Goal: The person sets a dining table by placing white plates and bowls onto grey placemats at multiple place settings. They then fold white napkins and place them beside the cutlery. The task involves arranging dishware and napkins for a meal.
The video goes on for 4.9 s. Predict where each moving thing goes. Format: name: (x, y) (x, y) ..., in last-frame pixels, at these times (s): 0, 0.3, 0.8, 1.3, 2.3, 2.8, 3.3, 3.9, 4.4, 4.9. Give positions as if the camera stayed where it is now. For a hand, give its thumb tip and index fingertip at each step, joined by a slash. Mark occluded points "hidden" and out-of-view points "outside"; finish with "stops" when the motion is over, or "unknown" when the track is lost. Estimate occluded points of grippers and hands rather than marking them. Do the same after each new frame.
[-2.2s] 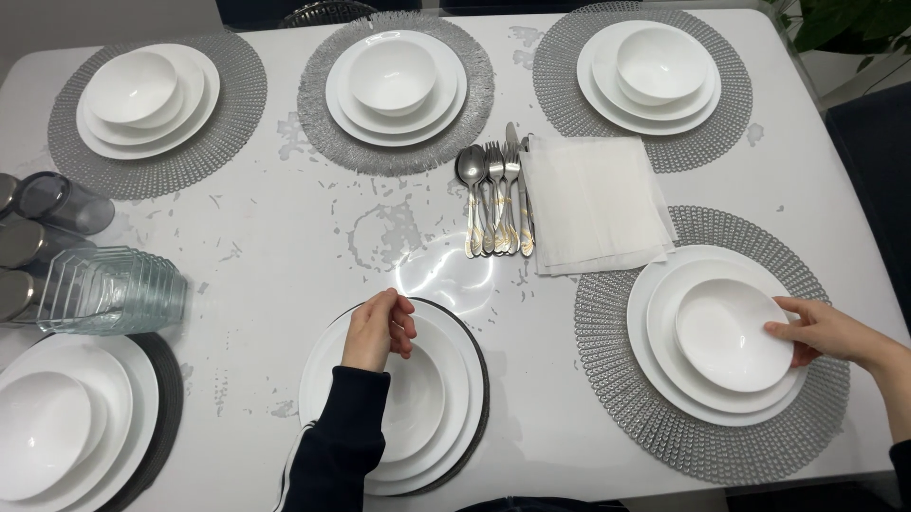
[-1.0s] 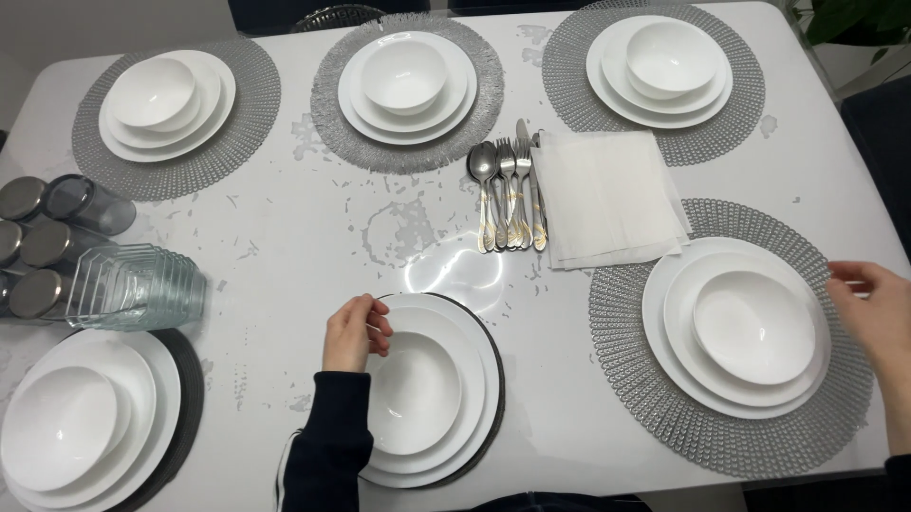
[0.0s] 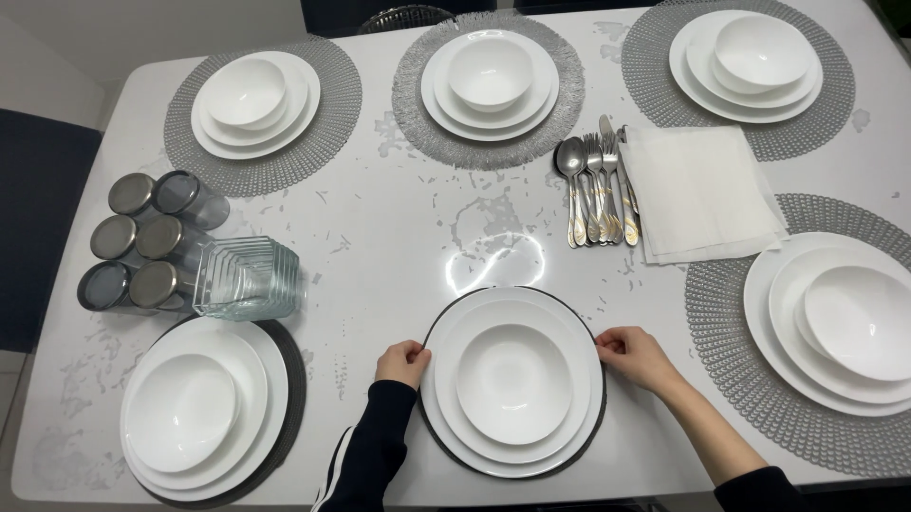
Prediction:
left hand: (426, 351)/(423, 354) (437, 353)/(433, 353) (431, 348)/(428, 349) (467, 293)/(475, 285) (664, 328)/(658, 330) (664, 332)/(660, 332) (651, 321)/(658, 313) (509, 300)/(520, 289) (446, 281)/(454, 274) (452, 276)/(456, 269)
right hand: (593, 354)/(596, 350) (608, 342)/(609, 340) (602, 350)/(601, 348) (789, 281)/(788, 268) outside outside unknown

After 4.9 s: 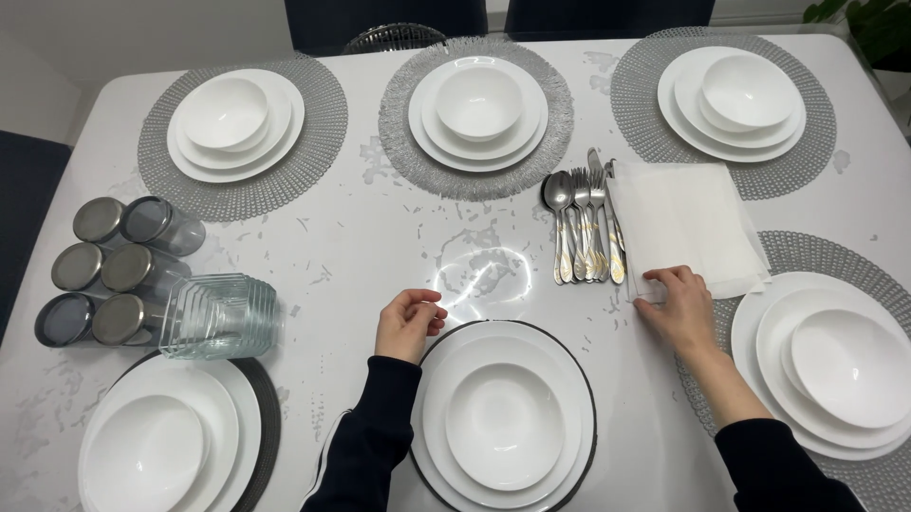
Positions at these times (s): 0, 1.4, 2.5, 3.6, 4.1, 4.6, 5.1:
white paper napkin: (686, 229) (635, 236) (540, 329) (476, 331) (491, 319) (498, 305) (501, 308)
left hand: (433, 308)/(438, 300) (456, 340)/(457, 330) (437, 350)/(447, 350) (384, 311)/(412, 292) (387, 310)/(383, 311) (390, 315)/(383, 295) (389, 315)/(384, 301)
right hand: (640, 303)/(648, 278) (671, 262)/(678, 263) (667, 249)/(669, 247) (583, 269)/(537, 275) (600, 293)/(599, 274) (617, 292)/(614, 272) (618, 287)/(621, 265)

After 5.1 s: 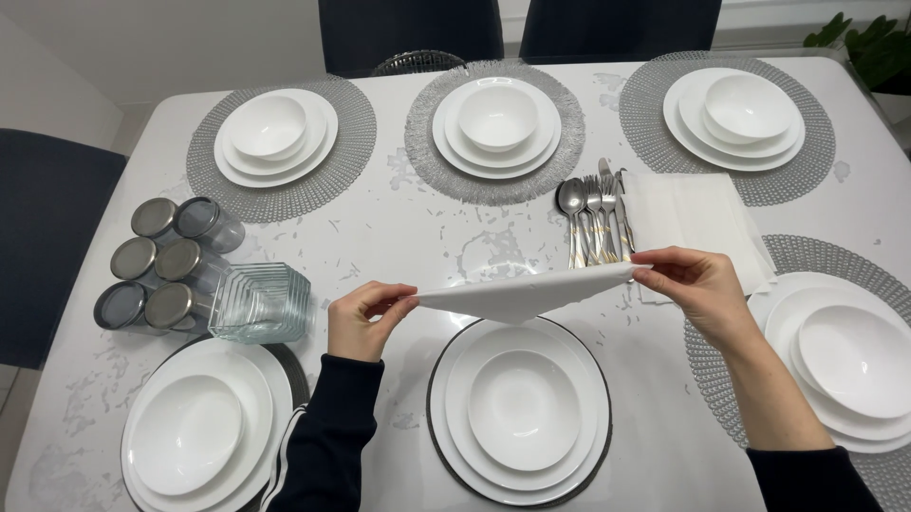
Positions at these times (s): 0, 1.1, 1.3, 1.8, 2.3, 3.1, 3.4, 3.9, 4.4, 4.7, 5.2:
white paper napkin: (522, 294) (521, 294) (519, 295) (538, 304) (554, 302) (520, 332) (526, 324) (529, 314) (530, 307) stops
left hand: (418, 301)/(414, 288) (440, 343)/(439, 335) (442, 342)/(441, 335) (526, 339)/(503, 288) (521, 308)/(524, 302) (516, 317)/(515, 319) (519, 305)/(515, 309) (486, 302)/(485, 304) (453, 303)/(455, 304) (441, 300)/(440, 309) (425, 300)/(430, 309)
right hand: (632, 277)/(634, 258) (589, 245)/(590, 237) (596, 251)/(598, 241) (582, 264)/(583, 253) (608, 261)/(608, 251) (525, 324)/(527, 315) (537, 312)/(540, 307) (575, 299)/(573, 293) (609, 290)/(607, 282) (620, 284)/(620, 283) (632, 277)/(631, 274)

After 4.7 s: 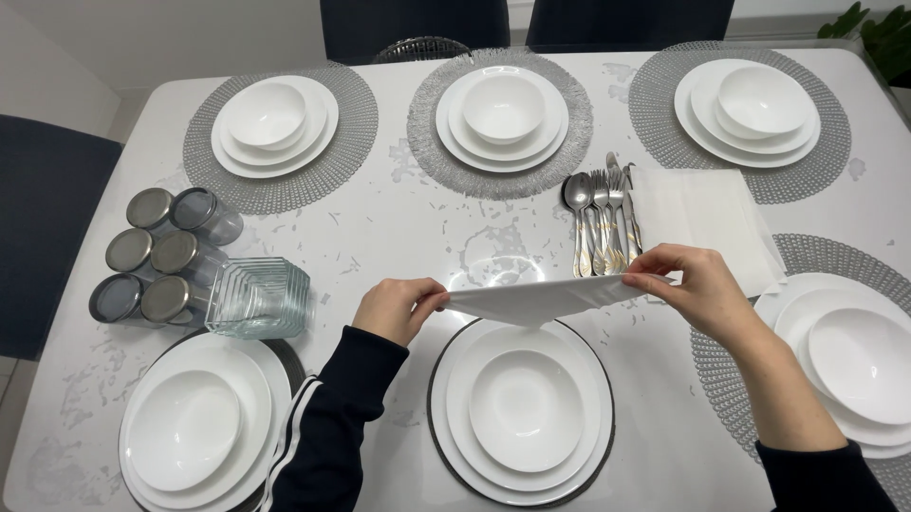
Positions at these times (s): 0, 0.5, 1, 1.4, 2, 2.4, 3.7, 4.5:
left hand: (444, 294)/(442, 303) (427, 294)/(432, 303) (423, 302)/(428, 308) (426, 313)/(431, 311) (443, 333)/(446, 329) (437, 339)/(437, 329) (498, 290)/(511, 307) (483, 288)/(499, 303)
right hand: (627, 281)/(627, 280) (639, 274)/(638, 271) (659, 269)/(656, 264) (657, 264)/(659, 257) (631, 236)/(636, 239) (595, 252)/(600, 244) (624, 256)/(575, 287) (591, 287)/(588, 266)

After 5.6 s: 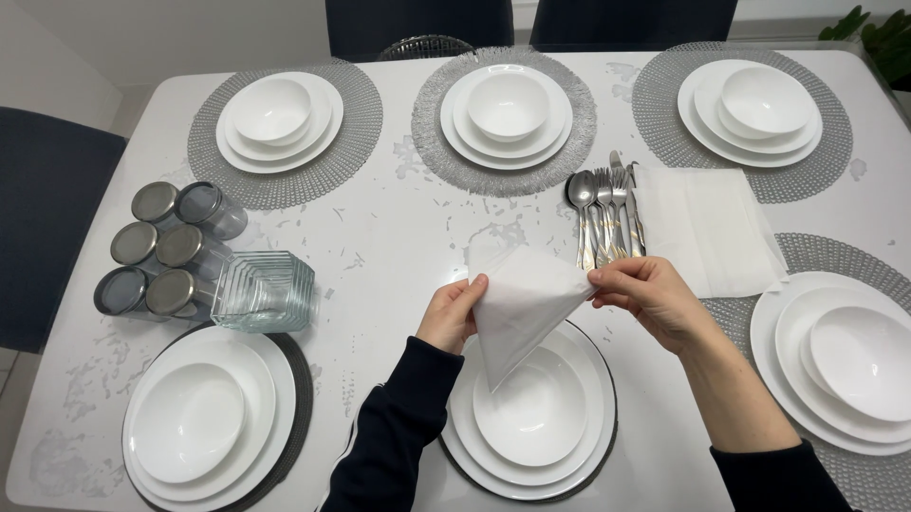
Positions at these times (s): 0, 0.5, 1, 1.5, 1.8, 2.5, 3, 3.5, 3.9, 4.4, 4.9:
white paper napkin: (524, 306) (526, 311) (529, 311) (532, 298) (532, 295) (531, 300) (530, 304) (519, 307) (520, 329) (520, 318) (520, 310)
left hand: (485, 279)/(497, 294) (497, 291)/(498, 290) (487, 282)/(473, 271) (502, 293)/(498, 272) (500, 295)/(494, 272) (499, 300)/(493, 289) (509, 300)/(497, 291) (519, 298)/(516, 291) (522, 303)/(520, 297) (508, 295)/(504, 289) (495, 291)/(491, 285)
right hand: (593, 274)/(589, 281) (595, 272)/(595, 277) (600, 272)/(602, 272) (602, 278)/(593, 270) (589, 294)/(589, 270) (586, 283)/(589, 266) (594, 281)/(596, 272) (545, 308)/(541, 271) (524, 311)/(521, 309) (558, 297)/(555, 299) (599, 296)/(596, 292)

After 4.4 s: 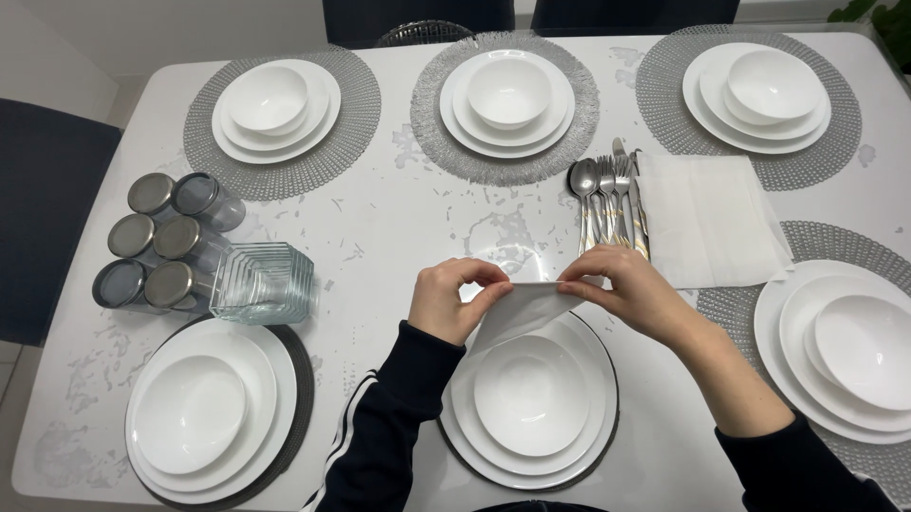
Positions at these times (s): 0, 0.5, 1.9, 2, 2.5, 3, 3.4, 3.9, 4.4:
white paper napkin: (522, 309) (522, 301) (534, 315) (534, 315) (568, 291) (588, 283) (563, 302) (548, 308) (546, 306)
left hand: (510, 286)/(506, 280) (497, 282)/(493, 276) (532, 294)/(533, 285) (531, 295)/(532, 287) (516, 308)/(516, 303) (485, 307)/(487, 302) (562, 287)/(557, 277) (536, 270)/(534, 287) (524, 272)/(516, 284)
right hand: (561, 288)/(558, 289) (602, 286)/(599, 282) (533, 286)/(533, 283) (534, 286)/(534, 282) (578, 257)/(580, 255) (604, 244)/(607, 239) (561, 270)/(563, 263) (554, 277)/(558, 290) (569, 270)/(594, 307)

